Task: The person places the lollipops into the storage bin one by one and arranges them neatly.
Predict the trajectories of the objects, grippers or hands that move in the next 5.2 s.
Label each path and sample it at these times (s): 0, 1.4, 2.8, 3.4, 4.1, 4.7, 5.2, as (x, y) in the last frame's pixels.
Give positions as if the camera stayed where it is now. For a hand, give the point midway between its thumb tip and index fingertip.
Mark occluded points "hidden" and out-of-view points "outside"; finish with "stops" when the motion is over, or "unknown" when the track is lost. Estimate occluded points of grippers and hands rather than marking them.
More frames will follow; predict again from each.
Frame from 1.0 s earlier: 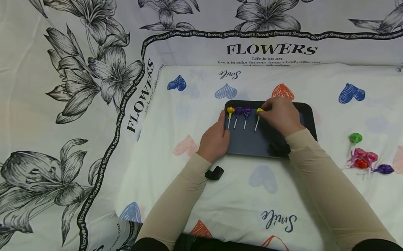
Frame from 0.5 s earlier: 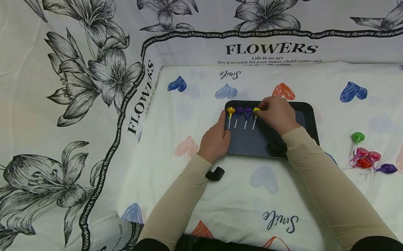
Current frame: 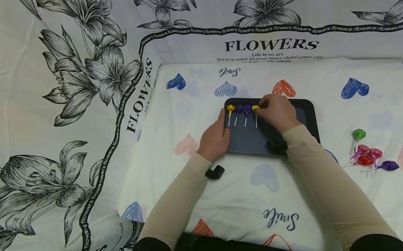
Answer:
green lollipop: (359, 136) (359, 136) (359, 136) (359, 136) (359, 136) (370, 133) (357, 120)
right hand: (254, 109) (257, 107) (318, 106) (352, 118) (366, 132) (371, 135) (356, 118)

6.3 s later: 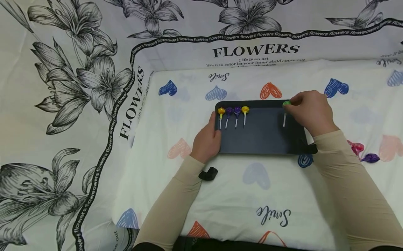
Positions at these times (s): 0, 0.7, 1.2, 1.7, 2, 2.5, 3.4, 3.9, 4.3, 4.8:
green lollipop: (286, 108) (261, 110) (255, 112) stops
right hand: (285, 103) (258, 107) (252, 109) (250, 109) (249, 109) (249, 109) (267, 106) (294, 111) (322, 120) (355, 133)

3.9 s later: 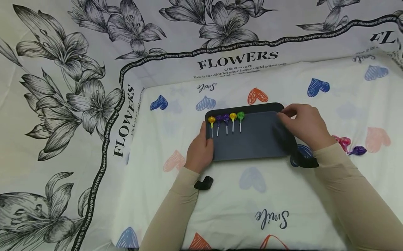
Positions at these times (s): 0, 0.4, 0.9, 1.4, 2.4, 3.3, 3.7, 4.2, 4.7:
pink lollipop: (336, 139) (336, 139) (336, 139) (330, 143) (326, 132) (292, 113) (275, 114) (265, 115) (259, 117)
right hand: (277, 113) (304, 119) (336, 128) (333, 137) (328, 128) (291, 109) (271, 110) (260, 113) (254, 115)

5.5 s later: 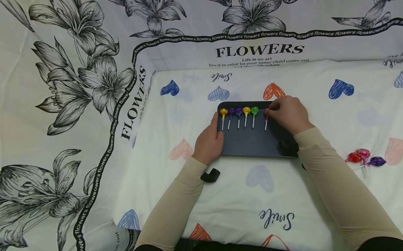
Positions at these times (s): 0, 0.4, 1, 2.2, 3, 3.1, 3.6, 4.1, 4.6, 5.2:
right hand: (264, 111) (260, 110) (258, 110) (261, 109) (261, 110) (261, 110) (261, 111) (280, 108) (294, 110) (316, 119)

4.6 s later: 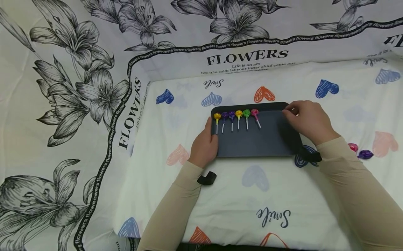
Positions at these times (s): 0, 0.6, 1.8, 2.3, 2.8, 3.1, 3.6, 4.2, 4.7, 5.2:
red lollipop: (341, 152) (341, 152) (341, 152) (341, 154) (343, 149) (341, 149) (332, 138) (317, 122) (297, 112) (285, 109)
right hand: (281, 111) (302, 118) (341, 141) (347, 156) (339, 154) (338, 153) (330, 139) (314, 120) (294, 110) (281, 106)

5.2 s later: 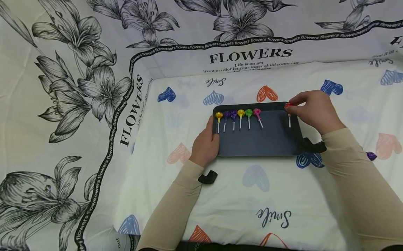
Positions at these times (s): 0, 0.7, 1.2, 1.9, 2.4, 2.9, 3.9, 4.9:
red lollipop: (288, 109) (274, 110) (268, 112) (264, 113) stops
right hand: (284, 106) (270, 107) (265, 109) (261, 111) (261, 112) (262, 112) (266, 110) (324, 121)

